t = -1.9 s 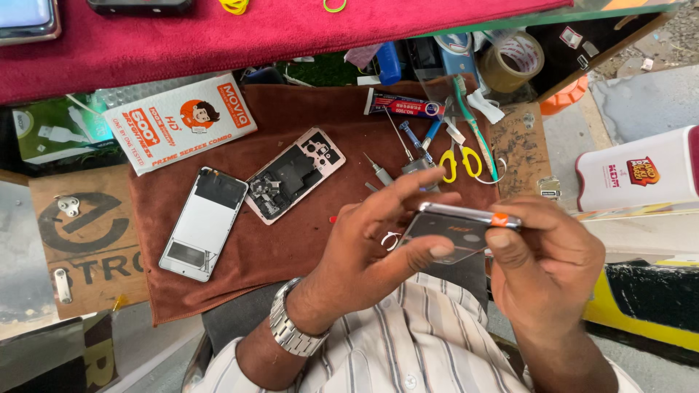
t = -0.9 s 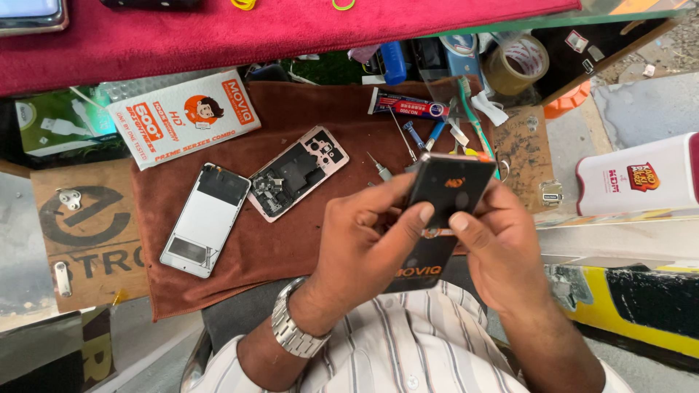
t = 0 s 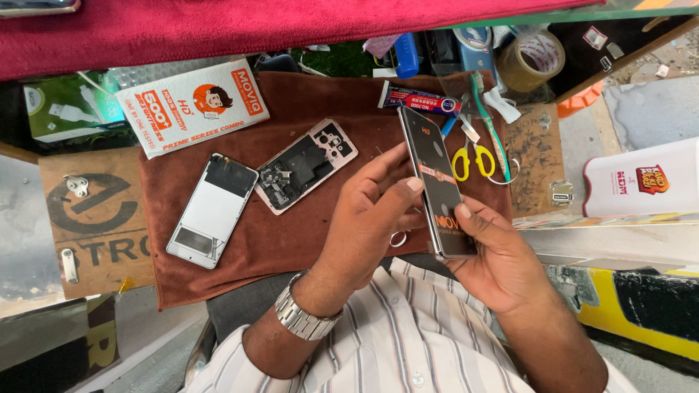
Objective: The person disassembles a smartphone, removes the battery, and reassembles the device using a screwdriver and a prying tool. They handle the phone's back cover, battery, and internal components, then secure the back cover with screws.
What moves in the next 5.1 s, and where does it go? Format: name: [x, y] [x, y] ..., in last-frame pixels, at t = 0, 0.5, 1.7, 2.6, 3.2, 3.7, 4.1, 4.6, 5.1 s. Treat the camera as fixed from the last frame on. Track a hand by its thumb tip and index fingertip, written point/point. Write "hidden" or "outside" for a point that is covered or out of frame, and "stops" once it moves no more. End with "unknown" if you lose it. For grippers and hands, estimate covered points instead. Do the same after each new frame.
opened smartphone with yellow-edged battery: [437, 182] [445, 183] [350, 185] [352, 188] [363, 194] [358, 193] [161, 224] [220, 254] [238, 245]
red tweezers: [358, 212] [358, 212] [358, 212] hidden hidden hidden [375, 211] [391, 197] [404, 177]
grey electric rotary tool: [432, 178] [432, 178] [432, 178] [432, 178] [432, 178] [432, 178] [432, 178] [432, 178] [434, 161]
left hand: [414, 181]/[419, 141] [432, 197]/[426, 138] [306, 153]/[384, 139] [292, 172]/[400, 143] [312, 179]/[408, 147] [294, 177]/[400, 150] [56, 228]/[196, 172] [173, 231]/[235, 215] [235, 249]/[240, 215]
right hand: [467, 206]/[439, 198] [470, 210]/[439, 192] [413, 248]/[411, 213] [404, 248]/[402, 246] [403, 250]/[399, 245] [402, 253]/[396, 247] [398, 219]/[395, 206] [393, 212]/[399, 207] [413, 197]/[428, 190]

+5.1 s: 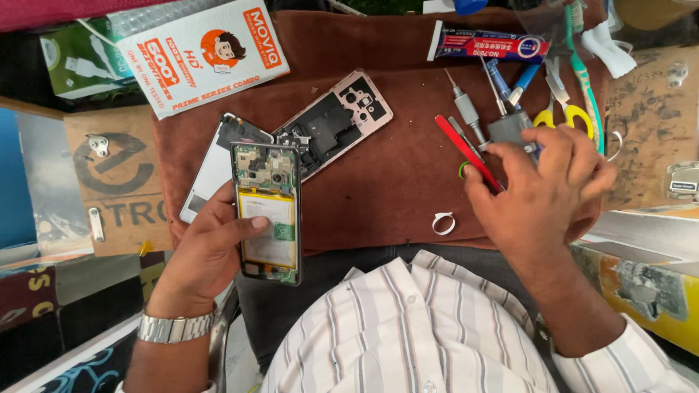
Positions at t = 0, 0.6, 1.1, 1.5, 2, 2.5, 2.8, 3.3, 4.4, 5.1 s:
opened smartphone with yellow-edged battery: [268, 214] [317, 256] [382, 193] [368, 190] [368, 188] [368, 188] [368, 188] [385, 186] [388, 182] [388, 196]
small silver metal bracket: [293, 140] [293, 140] [293, 140] [293, 140] [316, 159] [343, 182] [415, 223] [485, 216] [503, 146] [518, 156]
red tweezers: [470, 155] [473, 132] [463, 148] stops
grey electric rotary tool: [516, 136] [524, 153] stops
left hand: [263, 220]/[270, 181] [330, 295]/[330, 210] [386, 226]/[378, 157] [385, 220]/[363, 158] [291, 159]/[285, 129] [327, 196]/[326, 192] [394, 246]/[406, 247] [376, 221]/[360, 172] [355, 212]/[376, 182] [380, 213]/[423, 209]
right hand: [474, 173]/[495, 165] [427, 173]/[437, 178] [470, 149]/[473, 142] [472, 187]/[477, 178] [447, 200]/[462, 202] [443, 208]/[453, 184] [430, 230]/[419, 220] [492, 211]/[482, 206] [479, 200]/[496, 153] [497, 199]/[512, 162]

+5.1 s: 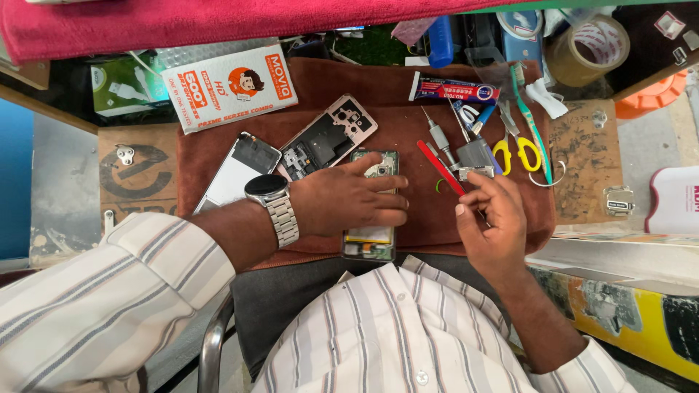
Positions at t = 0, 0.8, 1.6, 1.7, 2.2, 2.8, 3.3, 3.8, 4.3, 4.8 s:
opened smartphone with yellow-edged battery: [370, 205] [358, 200] [357, 203] [357, 203] [356, 204] [356, 203] [356, 204] [358, 208] [350, 213] [353, 214]
small silver metal bracket: [475, 172] [412, 175] [394, 187] [392, 186] [386, 185] [387, 184] [388, 183] [389, 191] [390, 198] [387, 200]
left hand: [363, 220]/[399, 214] [355, 227]/[347, 182] [363, 229]/[348, 174] [363, 229]/[348, 174] [365, 232]/[348, 175] [364, 231]/[348, 174] [364, 232]/[348, 177] [363, 232]/[349, 181] [370, 192]/[365, 181] [376, 194]/[368, 191]
right hand: [460, 208]/[469, 176] [420, 179]/[422, 157] [398, 187]/[392, 176] [395, 187]/[388, 174] [389, 191]/[378, 174] [388, 192]/[378, 170] [389, 191]/[390, 166] [389, 189]/[393, 180] [392, 195]/[397, 184] [399, 196]/[397, 189]

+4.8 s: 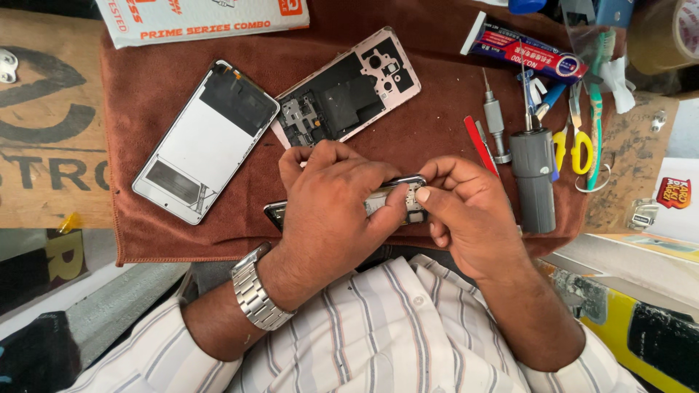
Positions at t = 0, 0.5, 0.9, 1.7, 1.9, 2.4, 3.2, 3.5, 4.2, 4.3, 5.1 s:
opened smartphone with yellow-edged battery: [363, 204] [360, 202] [362, 201] [359, 196] [357, 195] [359, 195] [355, 195] [362, 195] [385, 192] [382, 190] [379, 192]
small silver metal bracket: [413, 196] [408, 193] [406, 193] [405, 178] [404, 175] [399, 179] [398, 172] [407, 176] hidden hidden hidden
left hand: [406, 192]/[392, 182] [397, 189]/[385, 174] [399, 187]/[385, 175] [392, 176]/[384, 155] [391, 217]/[387, 144] [385, 236]/[385, 138] [386, 235]/[383, 150] [394, 230]/[389, 153] [404, 180]/[405, 159] [399, 178]/[400, 158] [396, 177]/[402, 165]
right hand: [424, 189]/[421, 178] [420, 185]/[414, 176] [417, 187]/[411, 176] [414, 193]/[415, 161] [406, 199]/[413, 154] [408, 196]/[400, 164] [407, 198]/[409, 175] [424, 181]/[417, 168] [430, 183]/[418, 160] [427, 178]/[423, 158] [429, 180]/[434, 165]

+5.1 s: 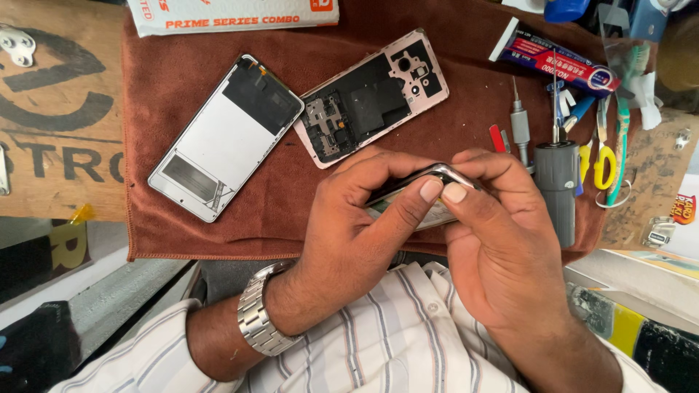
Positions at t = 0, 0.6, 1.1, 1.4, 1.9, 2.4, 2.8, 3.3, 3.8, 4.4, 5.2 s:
opened smartphone with yellow-edged battery: [410, 203] [414, 204] [417, 204] [423, 206] [422, 205] [411, 203] [415, 206] [424, 204] [429, 212] [411, 211] [403, 209]
small silver metal bracket: hidden hidden hidden hidden hidden [429, 171] [433, 177] [439, 183] [440, 180] [429, 174] [416, 167]
left hand: [434, 190]/[437, 177] [434, 197]/[437, 182] [430, 197]/[442, 173] [434, 205]/[441, 177] [438, 204]/[446, 179] [405, 167]/[412, 156] [412, 174]/[417, 165] [419, 181]/[424, 171] [426, 186]/[426, 173] [423, 185]/[416, 179] [418, 179]/[411, 167]
right hand: [463, 193]/[469, 177] [456, 200]/[466, 190] [455, 197]/[464, 170] [465, 205]/[477, 175] [462, 203]/[474, 178] [461, 192]/[445, 157] [461, 190]/[448, 169] [464, 187]/[462, 171] [467, 182]/[461, 172] [444, 195]/[435, 178] [432, 186]/[431, 159]

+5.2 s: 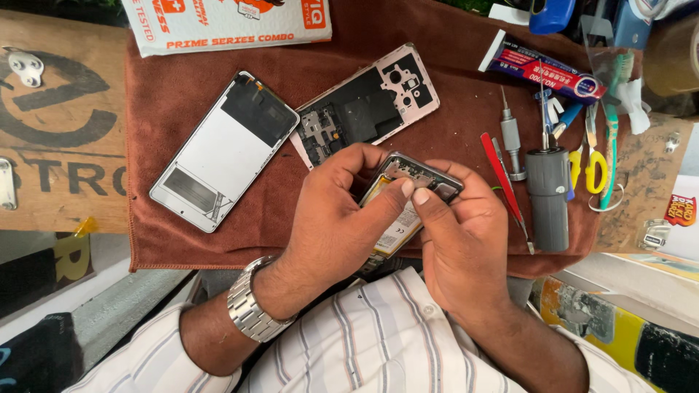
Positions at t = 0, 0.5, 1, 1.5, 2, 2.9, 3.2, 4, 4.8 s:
opened smartphone with yellow-edged battery: [395, 216] [394, 218] [397, 207] [382, 201] stops
small silver metal bracket: [408, 175] [411, 174] [431, 180] [424, 165] stops
black motherboard cover with graphite flap: [331, 131] [331, 131] [331, 131] [331, 131] [330, 128] [215, 89] [210, 92] stops
silver precision screwdriver: [510, 134] [510, 134] [516, 130] [539, 188] [503, 197] [508, 182] [503, 181] [507, 193] [481, 213]
left hand: [409, 187]/[402, 176] [411, 186]/[406, 175] [425, 182]/[418, 164] [400, 176]/[408, 140] [334, 168]/[318, 89] [242, 129]/[185, 59] [304, 132]/[303, 122] [355, 152]/[353, 145] [418, 212]/[416, 201]
right hand: [424, 193]/[422, 168] [424, 192]/[422, 167] [501, 143]/[524, 138] [546, 193]/[551, 171] [502, 217]/[496, 183] [539, 185]/[512, 177] [538, 184]/[509, 175] [511, 198]/[495, 182] [468, 221]/[519, 195]

